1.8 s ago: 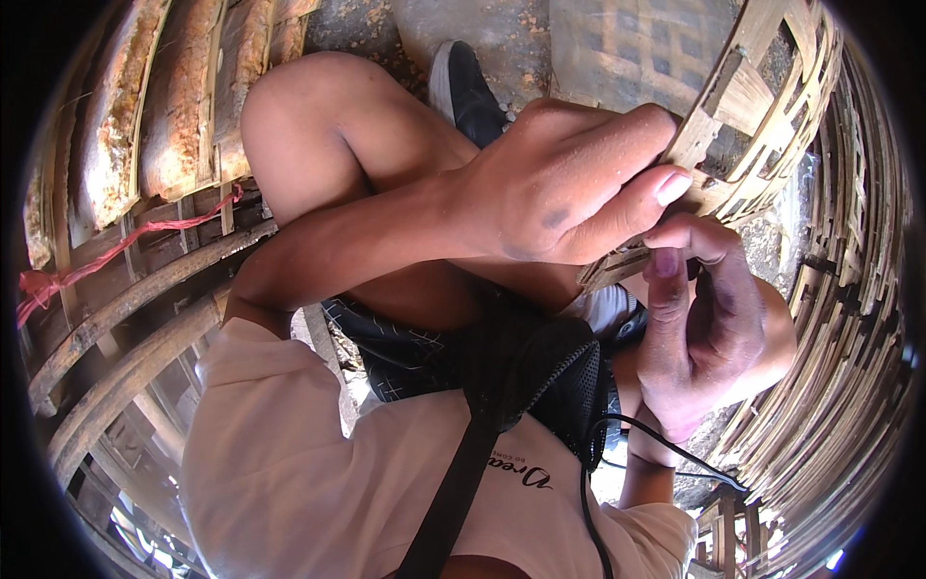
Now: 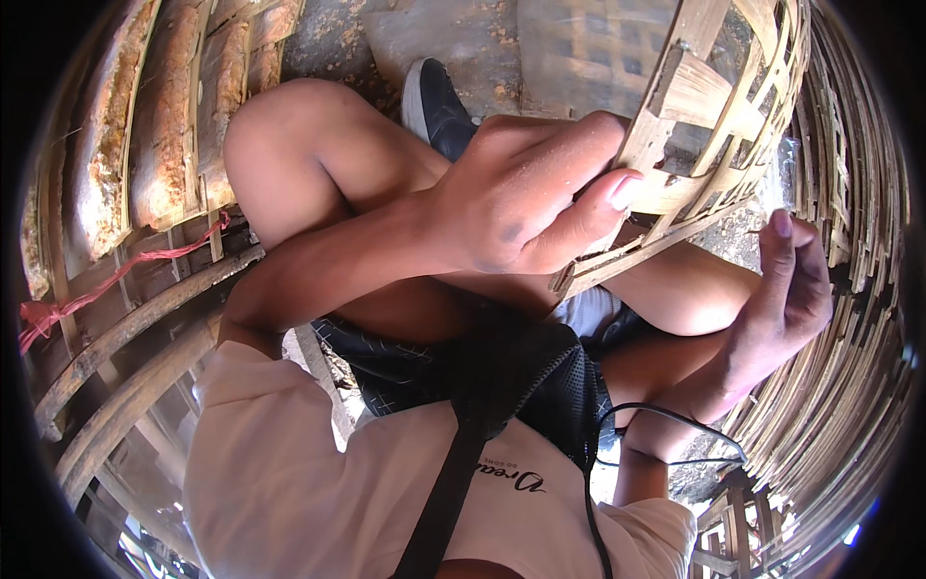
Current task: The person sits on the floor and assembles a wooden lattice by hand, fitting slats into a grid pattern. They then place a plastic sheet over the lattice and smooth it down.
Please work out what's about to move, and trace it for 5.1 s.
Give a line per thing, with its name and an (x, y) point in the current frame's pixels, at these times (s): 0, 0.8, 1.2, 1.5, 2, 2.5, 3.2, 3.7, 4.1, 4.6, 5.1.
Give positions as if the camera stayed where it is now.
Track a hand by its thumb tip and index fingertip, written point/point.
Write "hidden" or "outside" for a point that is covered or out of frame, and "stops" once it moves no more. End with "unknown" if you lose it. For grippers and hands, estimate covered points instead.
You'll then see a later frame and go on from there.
woven bamboo lattice panel: (723, 109) (719, 87) (717, 82) (723, 80) (719, 87) (732, 92) (760, 92) (764, 80) (775, 75) (813, 75) (834, 97)
left hand: (618, 175)/(634, 140) (610, 153)/(631, 129) (621, 153)/(609, 142) (621, 148)/(609, 140) (616, 140)/(608, 132) (616, 144)/(628, 129) (609, 141)/(618, 127) (593, 162)/(614, 137) (611, 183)/(621, 157) (623, 232)/(626, 214) (626, 260)/(635, 236)
right hand: (783, 206)/(759, 212) (693, 213)/(709, 201) (627, 234)/(638, 230) (653, 222)/(666, 218) (629, 197)/(644, 189) (697, 195)/(703, 192) (682, 163)/(694, 166) (636, 164)/(650, 170) (662, 159)/(677, 159) (769, 169)/(772, 149) (752, 190)/(755, 186)

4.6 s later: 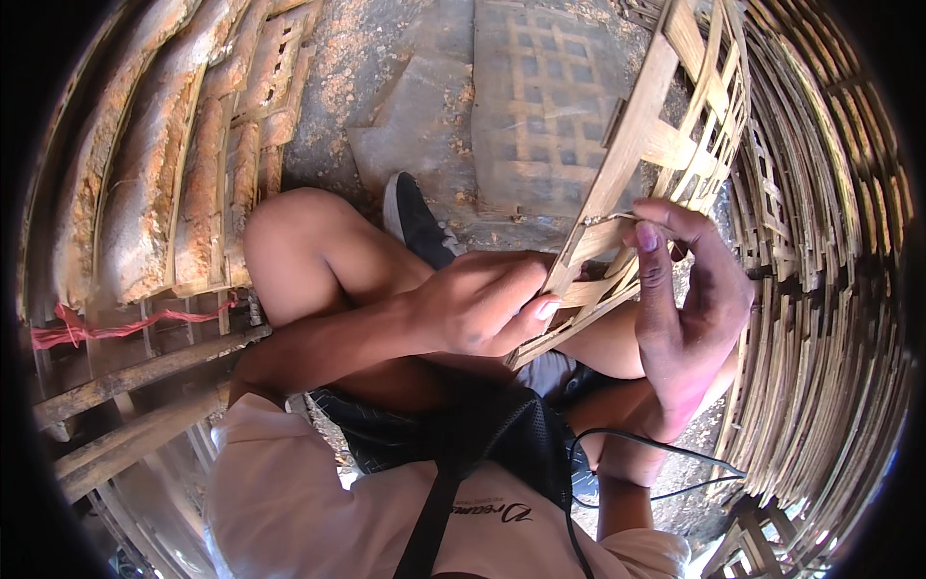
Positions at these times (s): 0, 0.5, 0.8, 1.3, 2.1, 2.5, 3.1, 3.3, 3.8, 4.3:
woven bamboo lattice panel: (680, 138) (699, 147) (697, 146) (702, 149) (698, 146) (690, 145) (693, 158) (686, 160) (690, 162) (707, 181)
left hand: (550, 298)/(550, 285) (555, 318)/(559, 300) (559, 313)/(560, 296) (558, 319)/(560, 296) (557, 317)/(558, 298) (560, 316)/(560, 293) (552, 309)/(562, 287) (552, 307)/(569, 278) (546, 303)/(562, 279) (523, 277)/(566, 251)
right hand: (642, 226)/(642, 211) (624, 245)/(625, 242) (661, 239)/(657, 232) (619, 259)/(622, 252) (591, 263)/(587, 260) (613, 270)/(607, 268) (689, 230)/(686, 218) (660, 226)/(666, 214) (642, 264)/(644, 239) (742, 231)/(749, 216)

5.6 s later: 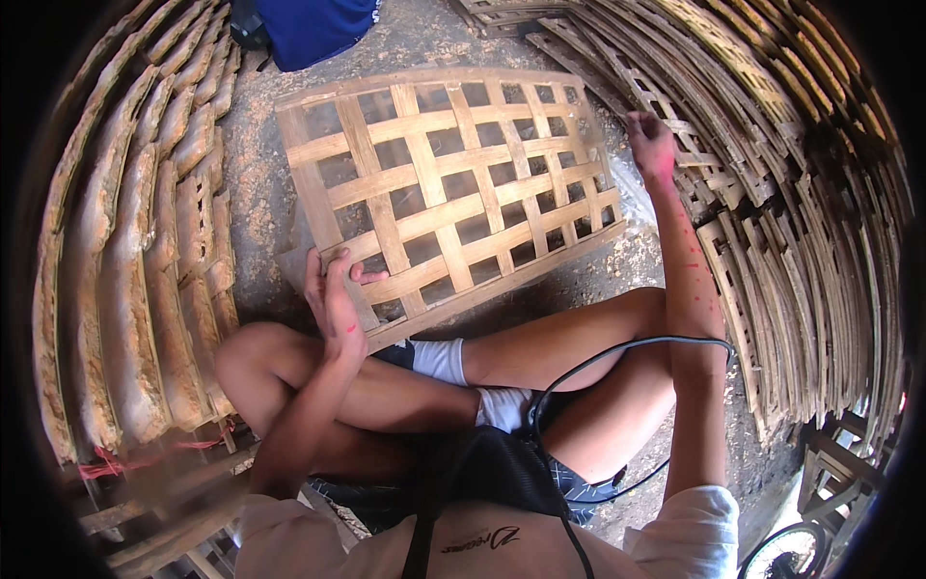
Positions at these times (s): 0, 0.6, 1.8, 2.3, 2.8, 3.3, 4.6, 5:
woven bamboo lattice panel: (463, 195) (459, 180) (389, 158) (434, 107) (597, 86) (590, 112) (451, 147) (417, 132)
left hand: (343, 252)/(347, 246) (347, 257)/(347, 248) (225, 212)/(227, 195) (123, 147)/(183, 73) (453, 199)/(450, 183) (454, 200)/(455, 195) (414, 152)/(384, 140) (298, 126)/(306, 117)
right hand: (627, 114)/(627, 117) (619, 115)/(618, 118) (619, 137)/(612, 128) (604, 143)/(591, 149) (650, 156)/(634, 152) (654, 154)/(638, 154) (560, 175)/(541, 183) (630, 130)/(581, 135)

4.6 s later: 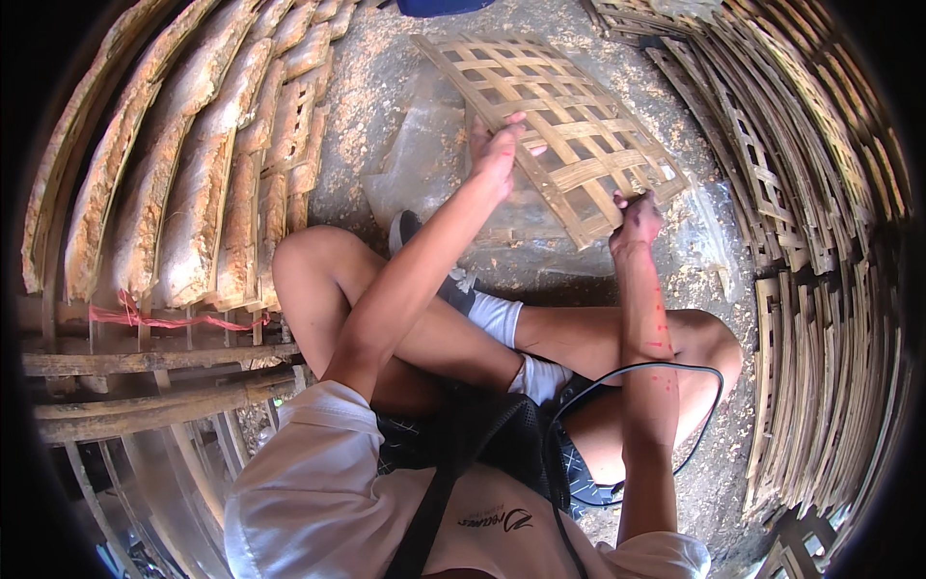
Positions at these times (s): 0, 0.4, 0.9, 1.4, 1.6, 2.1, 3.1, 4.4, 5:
woven bamboo lattice panel: (561, 127) (536, 103) (537, 158) (544, 145) (543, 146) (545, 135) (544, 139) (548, 148) (545, 140)
left hand: (528, 119)/(501, 102) (429, 61)/(435, 57) (466, 129)/(460, 130) (472, 131)/(464, 136) (477, 138)/(471, 138) (473, 141)/(467, 151) (483, 149)/(461, 183) (484, 168)/(466, 186) (487, 172)/(475, 177)
right hand: (651, 185)/(632, 188) (725, 164)/(679, 156) (623, 169)/(635, 172) (630, 177)/(644, 181) (632, 179)/(644, 186) (630, 172)/(648, 177) (627, 169)/(646, 175) (628, 173)/(642, 166) (624, 182)/(644, 183)

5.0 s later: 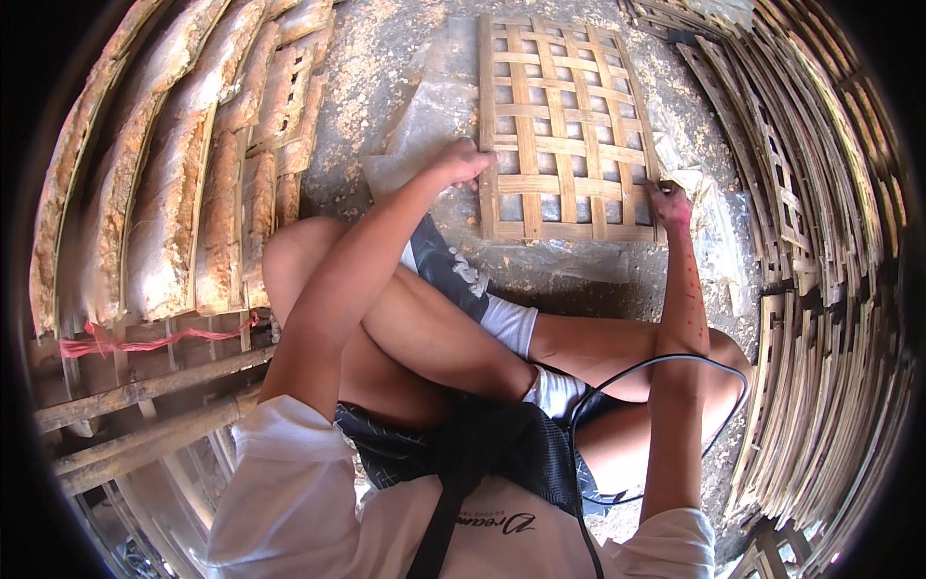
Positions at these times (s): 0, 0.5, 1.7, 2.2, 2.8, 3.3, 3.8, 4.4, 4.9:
woven bamboo lattice panel: (564, 127) (568, 128) (567, 126) (567, 126) (567, 126) (567, 126) (567, 126) (571, 126) (589, 117)
loose crumpled clear plastic sheet: (422, 133) (422, 133) (437, 151) (439, 144) (411, 141) (415, 140) (414, 114) (350, 73) (353, 68)
left hand: (501, 157)/(486, 160) (504, 165)/(485, 165) (433, 123)/(417, 106) (423, 97)/(415, 96) (361, 30)/(355, 38) (393, 68)/(363, 85) (347, 63)/(342, 61) (226, 30)/(214, 34) (267, 50)/(255, 52)
right hand: (644, 180)/(662, 183) (646, 182)/(664, 192) (642, 179)/(645, 180) (639, 173)/(644, 175) (638, 164)/(641, 167) (624, 169)/(630, 168) (645, 184)/(665, 189) (641, 184)/(649, 193) (688, 169)/(679, 160)

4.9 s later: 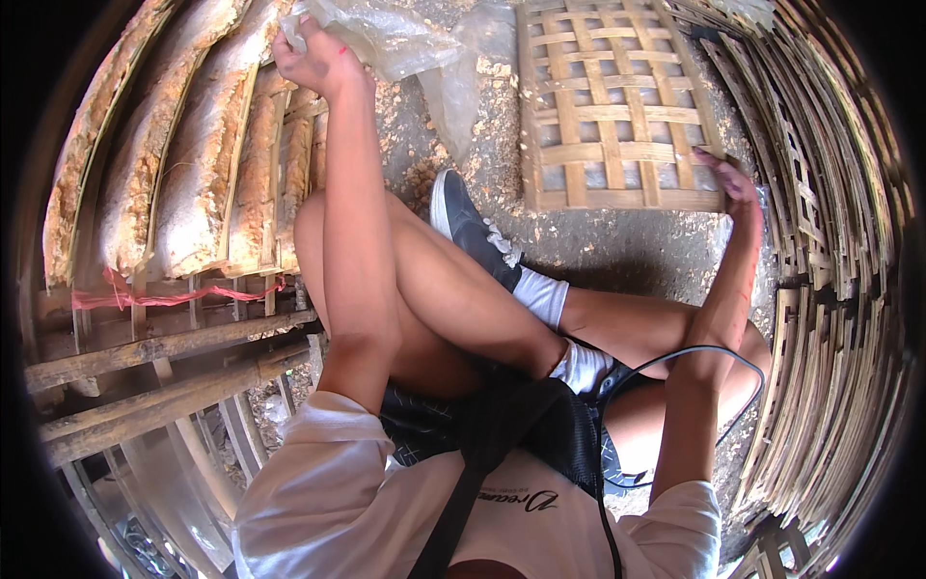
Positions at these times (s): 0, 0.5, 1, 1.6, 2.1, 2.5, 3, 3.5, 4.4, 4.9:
woven bamboo lattice panel: (619, 101) (635, 104) (632, 110) (632, 111) (623, 119) (621, 117) (713, 72) (704, 74) (685, 71) (691, 55)
loose crumpled clear plastic sheet: (394, 41) (409, 46) (404, 44) (363, 60) stops
left hand: (308, 18)/(294, 20) (333, 16)/(320, 16) (336, 15)/(309, 27) (572, 150)/(543, 176) (563, 159)/(535, 171) (566, 131)/(545, 137) (612, 155)/(621, 118) (554, 120)/(553, 83) (543, 103)/(525, 73) (636, 195)/(639, 157)
right hand: (712, 158)/(702, 150) (732, 127)/(744, 128) (738, 134)/(745, 131) (731, 146)/(740, 147) (709, 170)/(713, 177) (705, 163)/(714, 180) (745, 149)/(730, 154) (744, 143)/(735, 152) (740, 139)/(728, 152) (744, 134)/(730, 145)

